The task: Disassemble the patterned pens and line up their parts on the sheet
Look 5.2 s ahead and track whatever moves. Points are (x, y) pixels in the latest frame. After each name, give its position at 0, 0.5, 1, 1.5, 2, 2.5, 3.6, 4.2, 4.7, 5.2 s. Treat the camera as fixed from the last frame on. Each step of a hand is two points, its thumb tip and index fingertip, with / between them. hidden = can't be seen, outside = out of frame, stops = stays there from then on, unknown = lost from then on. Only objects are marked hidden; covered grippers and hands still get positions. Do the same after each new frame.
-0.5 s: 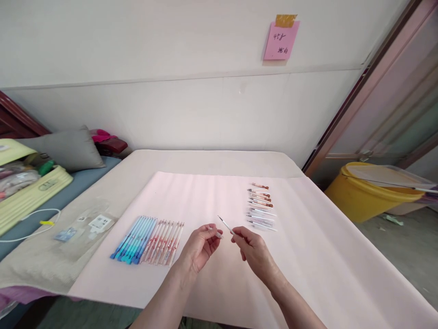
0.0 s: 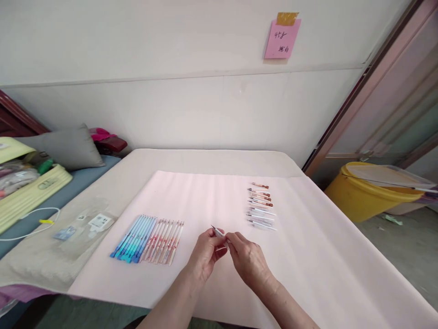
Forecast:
white patterned pen barrel: (223, 238) (226, 241) (217, 238) (214, 236) (210, 233) (224, 242) (256, 233) (257, 229) (262, 230) (262, 230)
thin white pen refill: (218, 232) (220, 227) (217, 209) (208, 201) (210, 221) (223, 239) (251, 235) (250, 232) (260, 233) (260, 233)
pink patterned pen barrel: (176, 243) (176, 243) (176, 243) (176, 243) (176, 243) (176, 243) (176, 243) (176, 243) (182, 242) (187, 242)
left hand: (226, 237)/(223, 233) (223, 233)/(220, 232) (215, 231)/(213, 231) (215, 229)/(212, 229) (213, 226)/(211, 226) (228, 236)/(225, 237) (233, 236)/(229, 232) (232, 239)/(231, 238) (186, 229)/(189, 224) (192, 233)/(193, 224)
right hand: (232, 242)/(226, 243) (244, 236)/(240, 237) (244, 234)/(234, 230) (218, 199)/(215, 199) (218, 220)/(215, 222) (232, 237)/(226, 243) (264, 238)/(259, 233) (261, 238)/(259, 238) (241, 255)/(239, 258) (236, 253)/(233, 256)

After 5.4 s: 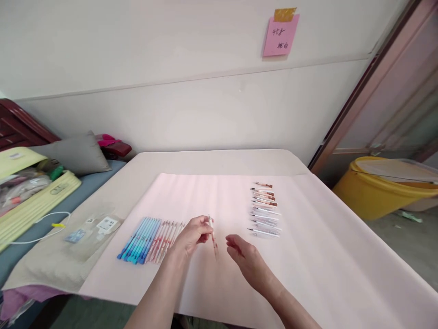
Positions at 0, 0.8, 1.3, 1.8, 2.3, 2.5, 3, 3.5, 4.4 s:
pink patterned pen barrel: (214, 238) (226, 234) (227, 234) (227, 234) (225, 235) (227, 234) stops
left hand: (212, 231)/(213, 222) (224, 222)/(221, 226) (224, 223)/(220, 217) (222, 224)/(216, 212) (220, 223)/(213, 213) (220, 225)/(213, 212) (221, 224)/(215, 213) (221, 224)/(217, 214) (208, 215)/(207, 218)
right hand: (230, 246)/(225, 245) (229, 240)/(232, 250) (231, 238)/(232, 250) (231, 240)/(232, 252) (231, 241)/(231, 253) (232, 240)/(233, 252) (231, 241)/(233, 253) (232, 240)/(236, 253) (235, 239)/(233, 246)

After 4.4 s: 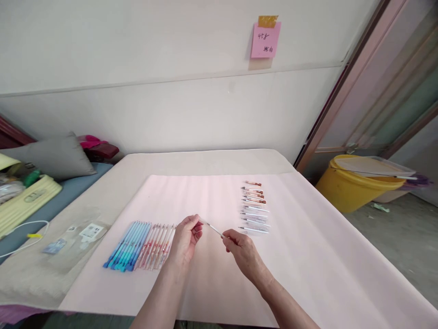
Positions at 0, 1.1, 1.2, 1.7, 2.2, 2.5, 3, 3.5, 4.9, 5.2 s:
pink patterned pen barrel: (220, 234) (219, 235) (220, 235) (222, 235) (222, 235) (224, 234) (227, 233) (229, 239) (226, 243) (227, 244)
thin white pen refill: (212, 228) (212, 231) (212, 231) (214, 231) (216, 231) (216, 231) (219, 229) (225, 227) (224, 241) (225, 242)
left hand: (199, 216)/(198, 219) (197, 220)/(199, 223) (196, 220)/(197, 224) (196, 220)/(198, 223) (198, 220)/(201, 222) (197, 218)/(199, 222) (198, 216)/(200, 221) (226, 230)/(226, 236) (235, 243)/(231, 244) (237, 247)/(232, 247)
right hand: (226, 239)/(224, 246) (233, 244)/(222, 235) (233, 244)/(222, 236) (236, 244)/(225, 236) (235, 242)/(226, 235) (236, 241)/(226, 235) (239, 239)/(228, 233) (238, 234)/(233, 238) (238, 252)/(228, 248) (238, 253)/(230, 250)

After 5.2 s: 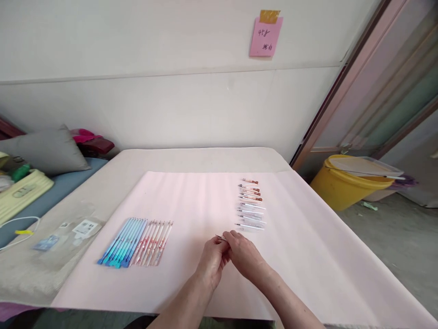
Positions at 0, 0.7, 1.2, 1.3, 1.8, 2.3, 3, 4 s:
pink patterned pen barrel: (224, 240) (244, 236) (249, 233) stops
thin white pen refill: (222, 239) (240, 242) (241, 253) (238, 251) (246, 234) (252, 236) stops
pink patterned pen barrel: (164, 244) (164, 244) (164, 244) (164, 244) (164, 244) (164, 244) (165, 236) (213, 232)
left hand: (233, 243)/(228, 243) (218, 236)/(216, 234) (215, 234)/(214, 233) (214, 234)/(213, 232) (214, 234)/(213, 233) (177, 229)/(181, 225) (176, 231)/(177, 226) (211, 220)/(209, 227)
right hand: (234, 249)/(226, 246) (251, 239)/(243, 235) (255, 253)/(250, 253) (255, 252)/(249, 254) (258, 233)/(256, 235) (234, 244)/(235, 248) (227, 248)/(227, 253) (215, 236)/(216, 248)

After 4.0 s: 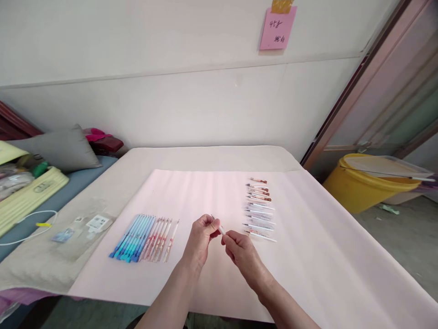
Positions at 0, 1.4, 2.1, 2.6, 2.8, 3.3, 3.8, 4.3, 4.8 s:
left hand: (220, 220)/(217, 227) (218, 224)/(213, 211) (215, 220)/(212, 212) (217, 224)/(213, 212) (217, 222)/(213, 211) (218, 223)/(214, 212) (219, 221)/(220, 224) (219, 224)/(215, 216) (220, 223)/(218, 217)

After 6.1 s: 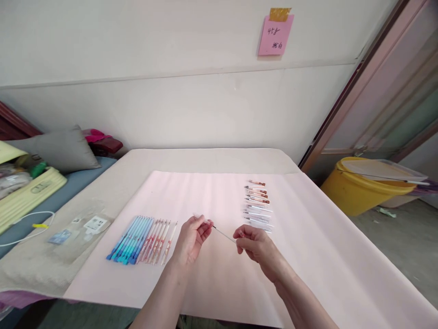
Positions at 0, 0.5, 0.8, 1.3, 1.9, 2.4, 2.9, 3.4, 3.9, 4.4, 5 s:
pink patterned pen barrel: (200, 218) (223, 235) (226, 237) (234, 244) (229, 240) (236, 248) (253, 243) (262, 246) (256, 245) stops
thin white pen refill: (224, 235) (222, 229) (221, 230) (231, 239) (226, 237) (235, 247) (248, 246) (254, 244) stops
pink patterned pen: (169, 244) (169, 244) (169, 244) (169, 244) (169, 244) (169, 244) (169, 244) (169, 244) (169, 244) (181, 239) (217, 239)
left hand: (205, 216)/(204, 221) (227, 233)/(227, 234) (227, 238)/(226, 237) (237, 247)/(235, 246) (236, 251)/(238, 244) (243, 258)/(240, 249) (234, 247)/(228, 238) (224, 238)/(223, 235) (203, 238)/(205, 235) (185, 233)/(188, 222) (213, 225)/(211, 227)
right hand: (240, 244)/(236, 240) (237, 242)/(234, 242) (238, 245)/(234, 245) (238, 234)/(231, 228) (241, 252)/(230, 246) (245, 257)/(236, 253) (257, 247)/(252, 248) (277, 248)/(272, 250) (254, 254)/(250, 254) (223, 270)/(219, 266) (220, 245)/(218, 255)

